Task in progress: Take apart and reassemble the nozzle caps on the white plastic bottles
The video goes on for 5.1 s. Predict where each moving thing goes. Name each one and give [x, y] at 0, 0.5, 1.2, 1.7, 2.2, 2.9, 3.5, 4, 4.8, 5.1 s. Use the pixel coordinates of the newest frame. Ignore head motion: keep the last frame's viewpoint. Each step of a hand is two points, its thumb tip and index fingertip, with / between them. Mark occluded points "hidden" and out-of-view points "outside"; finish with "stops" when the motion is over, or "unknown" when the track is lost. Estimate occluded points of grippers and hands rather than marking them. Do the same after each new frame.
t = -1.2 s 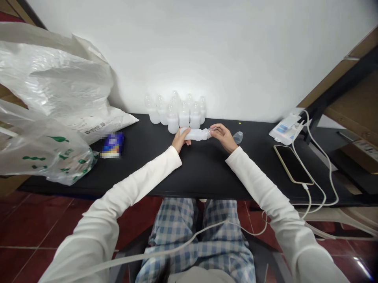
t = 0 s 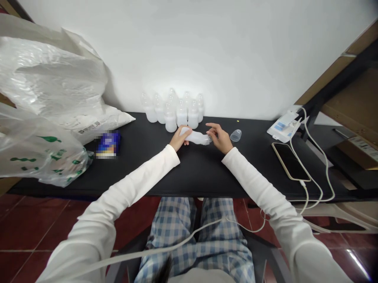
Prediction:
white plastic bottle: [194, 137] [190, 132] [191, 133] [190, 129] [194, 134] [190, 132] [186, 128] [191, 135] [195, 137] [199, 142]
clear dome cap: [236, 136] [236, 136] [236, 136] [236, 136] [236, 136] [236, 136] [222, 127] [208, 135] [213, 139] [214, 141]
screw collar with clear nozzle: [209, 140] [205, 132] [204, 133] [206, 129] [209, 135] [205, 133] [201, 127] [203, 135] [209, 139] [209, 141]
left hand: [192, 127]/[189, 130] [189, 124]/[187, 130] [188, 124]/[186, 129] [190, 130]/[188, 123] [196, 141]/[193, 130] [182, 132]/[188, 129] [180, 134]/[183, 124] [190, 139]/[191, 130] [198, 134]/[191, 133] [201, 146]/[198, 135]
right hand: [206, 132]/[205, 125] [207, 129]/[208, 126] [205, 135]/[208, 125] [205, 134]/[208, 125] [210, 136]/[212, 136] [208, 131]/[208, 139] [229, 119]/[226, 121] [214, 127]/[210, 130] [216, 129]/[210, 135] [212, 129]/[211, 137]

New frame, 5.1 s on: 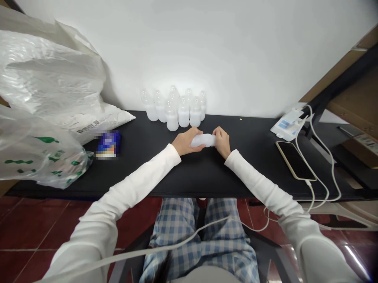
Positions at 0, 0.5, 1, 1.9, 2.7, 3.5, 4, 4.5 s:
white plastic bottle: [202, 141] [198, 131] [151, 111] [159, 115] [160, 118] stops
white plastic bottle: [195, 117] [195, 117] [195, 117] [195, 117] [195, 117] [195, 117] [204, 119] [212, 131]
clear dome cap: [217, 140] [217, 129] [141, 95] [156, 103] stops
screw collar with clear nozzle: [213, 140] [211, 129] [145, 101] [157, 107] stops
clear dome cap: [196, 103] [196, 103] [196, 103] [196, 103] [196, 103] [196, 103] [212, 110] [225, 130]
translucent screw ring: [196, 109] [196, 109] [196, 109] [196, 109] [196, 109] [196, 109] [209, 114] [222, 131]
left hand: [204, 145]/[201, 134] [198, 138]/[197, 126] [162, 115]/[146, 111] [161, 127]/[151, 114] [201, 140]/[206, 137] [193, 127]/[190, 114] [202, 126]/[197, 117] [210, 135]/[211, 124]
right hand: [216, 128]/[214, 136] [215, 124]/[214, 123] [206, 133]/[204, 137] [201, 144]/[200, 145] [213, 135]/[214, 131] [212, 135]/[213, 126] [211, 123]/[205, 119] [226, 116]/[220, 127]

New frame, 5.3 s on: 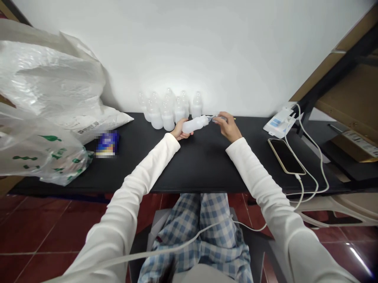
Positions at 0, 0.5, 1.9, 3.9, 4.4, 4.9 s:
white plastic bottle: [193, 125] [192, 124] [204, 131] [224, 115] stops
clear dome cap: [216, 119] [235, 119] [235, 123] stops
translucent screw ring: [204, 120] [204, 119] [218, 122] [235, 122] [207, 128] [205, 131]
clear silicone nozzle: [210, 118] [209, 116] hidden [232, 126] [210, 129] [208, 130]
left hand: [188, 118]/[196, 127] [189, 117]/[197, 124] [200, 123]/[214, 136] [219, 122]/[215, 114] [206, 131]/[208, 127] [206, 128]/[206, 134]
right hand: [217, 121]/[212, 118] [231, 119]/[231, 115] [217, 116]/[216, 120] [243, 116]/[236, 118] [208, 122]/[209, 123] [207, 123]/[209, 136]

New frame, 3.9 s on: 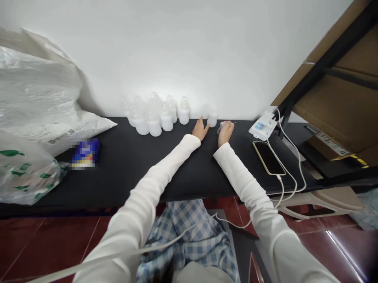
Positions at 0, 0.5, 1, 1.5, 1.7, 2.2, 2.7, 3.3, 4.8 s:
translucent screw ring: [223, 126] [194, 133] [193, 137] [189, 137] [186, 132] [191, 135] stops
clear silicone nozzle: [220, 130] [198, 133] [195, 135] [193, 137] [206, 128] [208, 136] [202, 137] stops
clear dome cap with screw collar: [184, 103] [184, 103] [184, 103] [184, 103] [184, 103] [184, 103] [184, 103] [184, 103] [191, 128]
left hand: [208, 125]/[204, 117] [194, 135]/[197, 132] [194, 133]/[195, 139] [186, 126]/[191, 140] [185, 124]/[189, 134] [193, 139]/[192, 133] [189, 139]/[190, 131] [184, 136]/[185, 130] unknown
right hand: [230, 120]/[223, 122] [195, 127]/[197, 127] [194, 128]/[197, 140] [191, 136]/[199, 139] [204, 130]/[206, 129] [212, 137]/[206, 135] [212, 134]/[204, 129] [213, 116]/[214, 107] [195, 132]/[188, 132]

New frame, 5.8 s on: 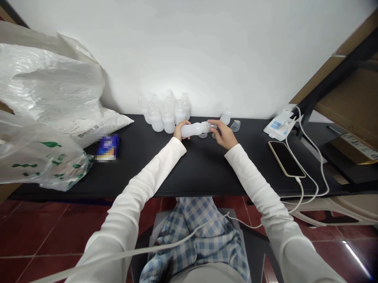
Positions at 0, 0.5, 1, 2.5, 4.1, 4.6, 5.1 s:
white plastic bottle: [191, 130] [193, 127] [209, 113] [217, 116] stops
clear dome cap with screw collar: [209, 127] [233, 121] [244, 122] [212, 130] stops
left hand: [186, 119]/[189, 125] [188, 116]/[192, 122] [213, 119]/[208, 109] [207, 128]/[201, 134] unknown
right hand: [211, 129]/[207, 122] [230, 122]/[227, 117] [242, 117]/[242, 118] [207, 128]/[214, 132] [208, 128]/[213, 130] [208, 132]/[208, 126] [210, 129]/[212, 125]

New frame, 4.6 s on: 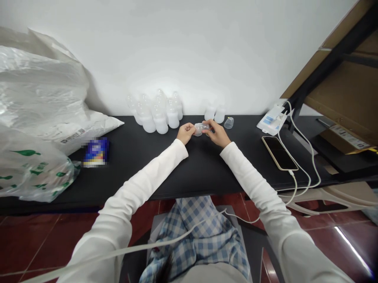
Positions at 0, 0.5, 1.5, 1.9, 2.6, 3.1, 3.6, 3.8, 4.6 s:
left hand: [197, 128]/[194, 130] [201, 130]/[198, 130] [202, 128]/[195, 130] [198, 131]/[192, 130] [196, 131]/[192, 129] [201, 132]/[199, 132] [202, 136]/[202, 136] [200, 135]/[200, 135] [196, 133]/[194, 133]
right hand: [201, 130]/[202, 125] [203, 128]/[205, 123] [204, 123]/[206, 126] [200, 130]/[204, 126] [199, 132]/[202, 128] [208, 118]/[208, 126] [210, 115]/[210, 127] [208, 117]/[211, 127] [199, 129]/[207, 130]

